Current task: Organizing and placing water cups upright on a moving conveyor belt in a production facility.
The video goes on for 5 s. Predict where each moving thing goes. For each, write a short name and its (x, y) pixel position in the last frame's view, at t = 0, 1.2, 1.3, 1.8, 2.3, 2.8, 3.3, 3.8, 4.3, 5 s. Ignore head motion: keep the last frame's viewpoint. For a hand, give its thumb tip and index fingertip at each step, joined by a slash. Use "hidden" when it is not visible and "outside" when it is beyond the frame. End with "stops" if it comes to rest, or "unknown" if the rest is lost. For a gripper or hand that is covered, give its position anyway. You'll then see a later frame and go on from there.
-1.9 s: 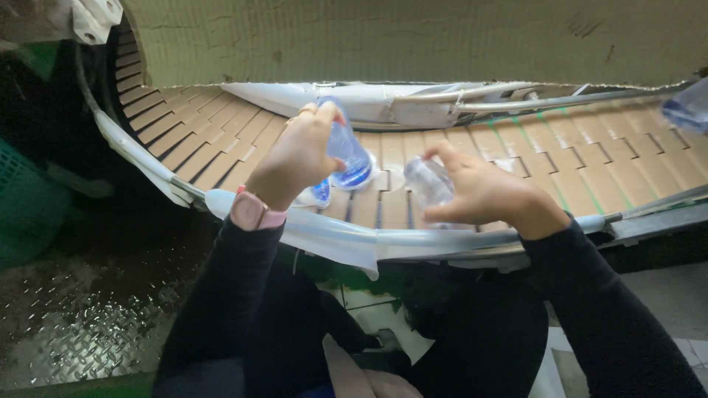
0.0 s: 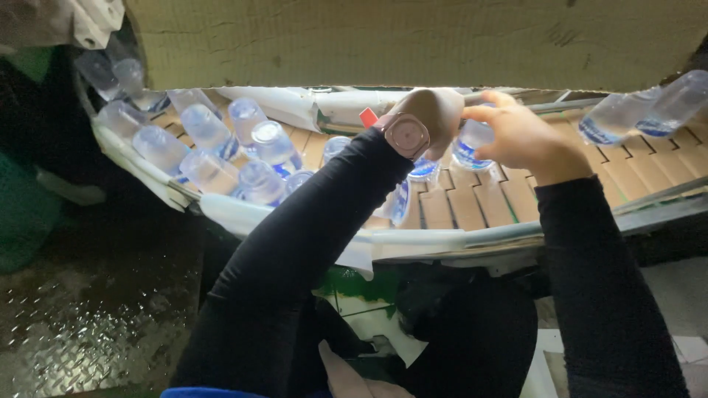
clear water cup with blue lid: hidden (419, 161) (410, 127) (521, 120) hidden hidden hidden hidden hidden hidden
clear water cup with blue lid: hidden (381, 184) (381, 184) (412, 190) (392, 135) (514, 119) hidden hidden hidden hidden
clear water cup with blue lid: hidden (340, 200) (340, 200) (394, 177) (329, 141) (457, 125) (457, 125) hidden hidden hidden
left hand: (433, 159)/(436, 139) (336, 148)/(340, 140) (336, 139)/(334, 132) (415, 220)/(386, 146) (327, 155)/(325, 105) (345, 223)/(323, 225) (325, 212)/(309, 222) (306, 200)/(309, 200) (326, 184)/(331, 146) (397, 159)/(361, 120)
right hand: (481, 148)/(464, 109) (416, 163)/(402, 120) (418, 152)/(415, 114) (409, 217)/(412, 153) (418, 144)/(401, 108) (427, 188)/(429, 168) (418, 193)/(408, 175) (513, 168)/(515, 148) (410, 221)/(394, 158) (452, 215)/(422, 167)

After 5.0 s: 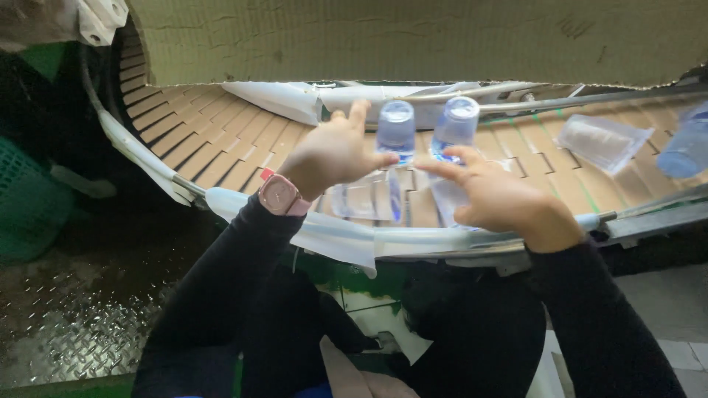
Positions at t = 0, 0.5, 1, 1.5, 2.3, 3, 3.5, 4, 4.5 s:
clear water cup with blue lid: (367, 196) (341, 157) (384, 125) (384, 125) hidden hidden hidden hidden hidden
clear water cup with blue lid: (449, 197) (411, 166) (505, 110) (505, 110) hidden hidden hidden hidden hidden
clear water cup with blue lid: hidden hidden hidden hidden hidden (419, 189) (360, 138) (521, 109) (521, 109)
left hand: (402, 154)/(365, 113) (333, 169)/(345, 136) (365, 195)/(359, 177) (323, 175)/(320, 157) (422, 180)/(410, 126) (399, 196)/(398, 168) (342, 123)/(353, 104) (427, 265)/(424, 206) (423, 262)/(422, 206)
right hand: (459, 211)/(427, 162) (404, 175)/(397, 163) (461, 135)/(470, 125) (439, 181)/(447, 150) (480, 150)/(494, 137) (499, 169)/(521, 149) (454, 139)/(452, 94) (425, 208)/(412, 179) (497, 199)/(520, 118)

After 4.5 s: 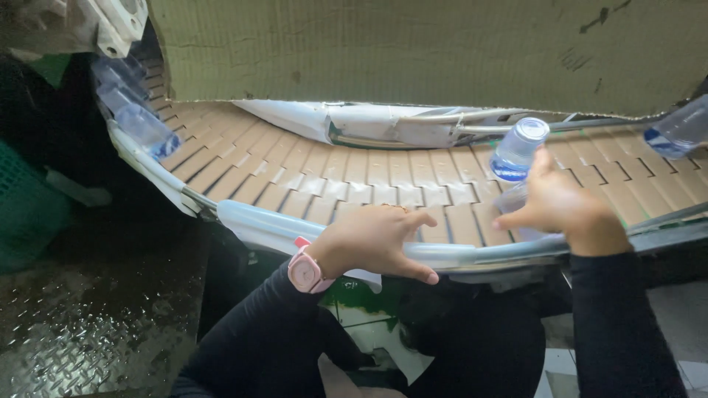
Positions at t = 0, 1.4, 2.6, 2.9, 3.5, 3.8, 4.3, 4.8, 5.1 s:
clear water cup with blue lid: hidden hidden (226, 175) (226, 175) (227, 152) (286, 160) (454, 162) (454, 162) hidden
clear water cup with blue lid: hidden hidden hidden hidden hidden hidden hidden (460, 159) (534, 132)
left hand: (435, 278)/(431, 223) (321, 275)/(377, 238) (433, 227)/(409, 196) (419, 216)/(396, 178) (282, 212)/(266, 178) (286, 178)/(288, 155) (414, 187)/(420, 127) (457, 154)/(478, 128) (471, 184)/(490, 122)
right hand: (502, 219)/(524, 142) (538, 155)/(543, 126) (464, 186)/(487, 138) (432, 215)/(440, 179) (466, 179)/(485, 137) (466, 170)/(489, 133) (445, 212)/(448, 167) (544, 157)/(547, 110) (519, 190)/(534, 148)

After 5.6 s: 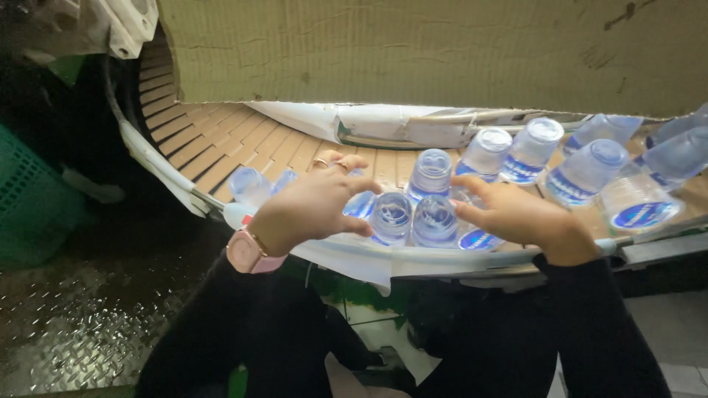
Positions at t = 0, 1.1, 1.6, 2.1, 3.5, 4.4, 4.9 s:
clear water cup with blue lid: hidden (407, 156) (610, 142) hidden hidden hidden hidden
clear water cup with blue lid: hidden (360, 215) (544, 194) (598, 143) hidden hidden hidden
clear water cup with blue lid: hidden hidden hidden hidden hidden (470, 222) (438, 155)
left hand: (369, 239)/(373, 198) (393, 184)/(386, 140) (403, 185)/(410, 123) (296, 181)/(305, 133) (379, 235)/(374, 188) (474, 255)/(440, 189) (396, 212)/(379, 194)
right hand: (449, 210)/(447, 189) (499, 168)/(526, 147) (533, 202)/(518, 172) (495, 210)/(493, 151) (449, 229)/(444, 204) (482, 215)/(449, 180) (444, 165)/(438, 112)

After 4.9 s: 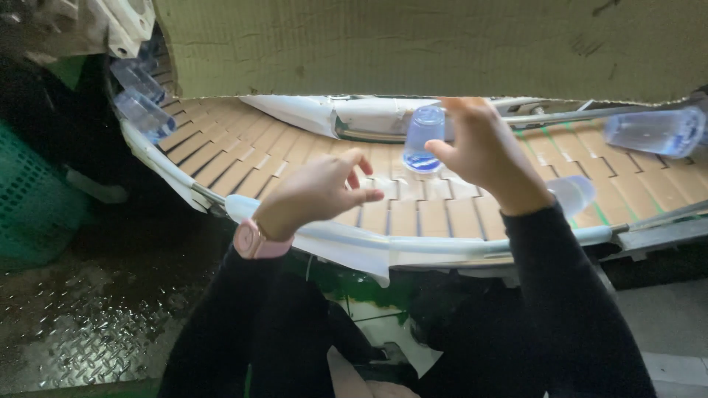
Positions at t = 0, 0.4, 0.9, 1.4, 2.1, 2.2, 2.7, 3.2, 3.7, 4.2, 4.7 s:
clear water cup with blue lid: (425, 138) (512, 127) (512, 127) hidden hidden hidden hidden hidden hidden hidden hidden
clear water cup with blue lid: hidden (200, 173) (324, 174) (491, 127) hidden hidden hidden hidden hidden hidden hidden
clear water cup with blue lid: hidden hidden (413, 209) (602, 119) hidden hidden hidden hidden hidden hidden hidden
clear water cup with blue lid: hidden hidden hidden hidden hidden hidden (407, 204) (422, 146) (595, 113) hidden hidden
clear water cup with blue lid: hidden hidden hidden hidden hidden hidden hidden (335, 154) (500, 138) (500, 138) hidden
left hand: (383, 195)/(368, 179) (333, 187)/(333, 170) (319, 174)/(333, 154) (418, 168)/(434, 113) (353, 187)/(354, 129) (358, 202)/(355, 140) (394, 223)/(411, 187) (341, 181)/(346, 120) (368, 198)/(358, 188) (295, 184)/(286, 166) (365, 211)/(358, 178)
right hand: (431, 148)/(422, 95) (422, 201)/(423, 155) (403, 213)/(378, 191) (475, 217)/(442, 187) (499, 216)/(497, 142) (458, 231)/(448, 151) (427, 217)/(426, 162) (427, 166)/(408, 129) (431, 189)/(439, 159) (434, 191)/(441, 161) (429, 214)/(419, 169)

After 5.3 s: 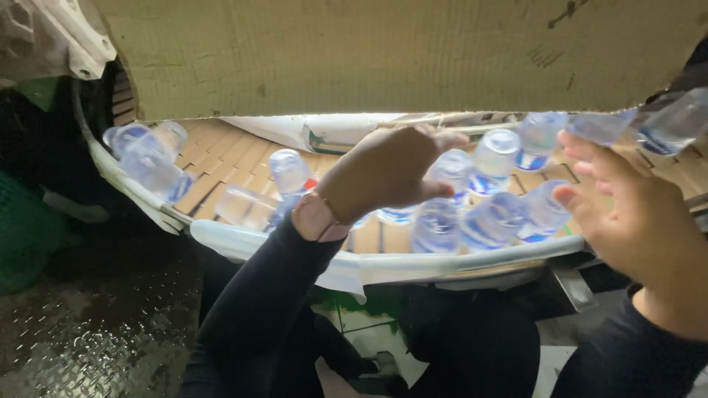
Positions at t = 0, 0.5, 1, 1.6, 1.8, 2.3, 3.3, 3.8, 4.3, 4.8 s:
clear water cup with blue lid: hidden hidden (424, 219) (398, 175) (421, 161) (509, 136) hidden hidden hidden hidden
clear water cup with blue lid: hidden hidden (368, 222) (364, 212) (359, 163) (467, 162) hidden hidden hidden hidden
clear water cup with blue lid: hidden hidden hidden hidden (321, 212) (401, 207) hidden hidden hidden hidden
clear water cup with blue lid: hidden hidden hidden hidden hidden hidden hidden hidden (409, 220) (402, 178)
left hand: (451, 192)/(462, 135) (437, 240)/(433, 196) (381, 164)/(375, 151) (375, 235)/(363, 177) (342, 200)/(361, 133) (378, 203)/(401, 172) (485, 164)/(462, 127) (359, 207)/(359, 143) (370, 241)/(366, 205) (344, 192)/(356, 146)
right hand: (557, 189)/(563, 133) (450, 203)/(445, 184) (430, 229)/(432, 178) (388, 211)/(409, 147) (438, 176)/(414, 145) (472, 158)/(495, 111) (580, 146)/(553, 112) (467, 261)/(447, 203) (509, 171)/(501, 124) (415, 188)/(395, 144)

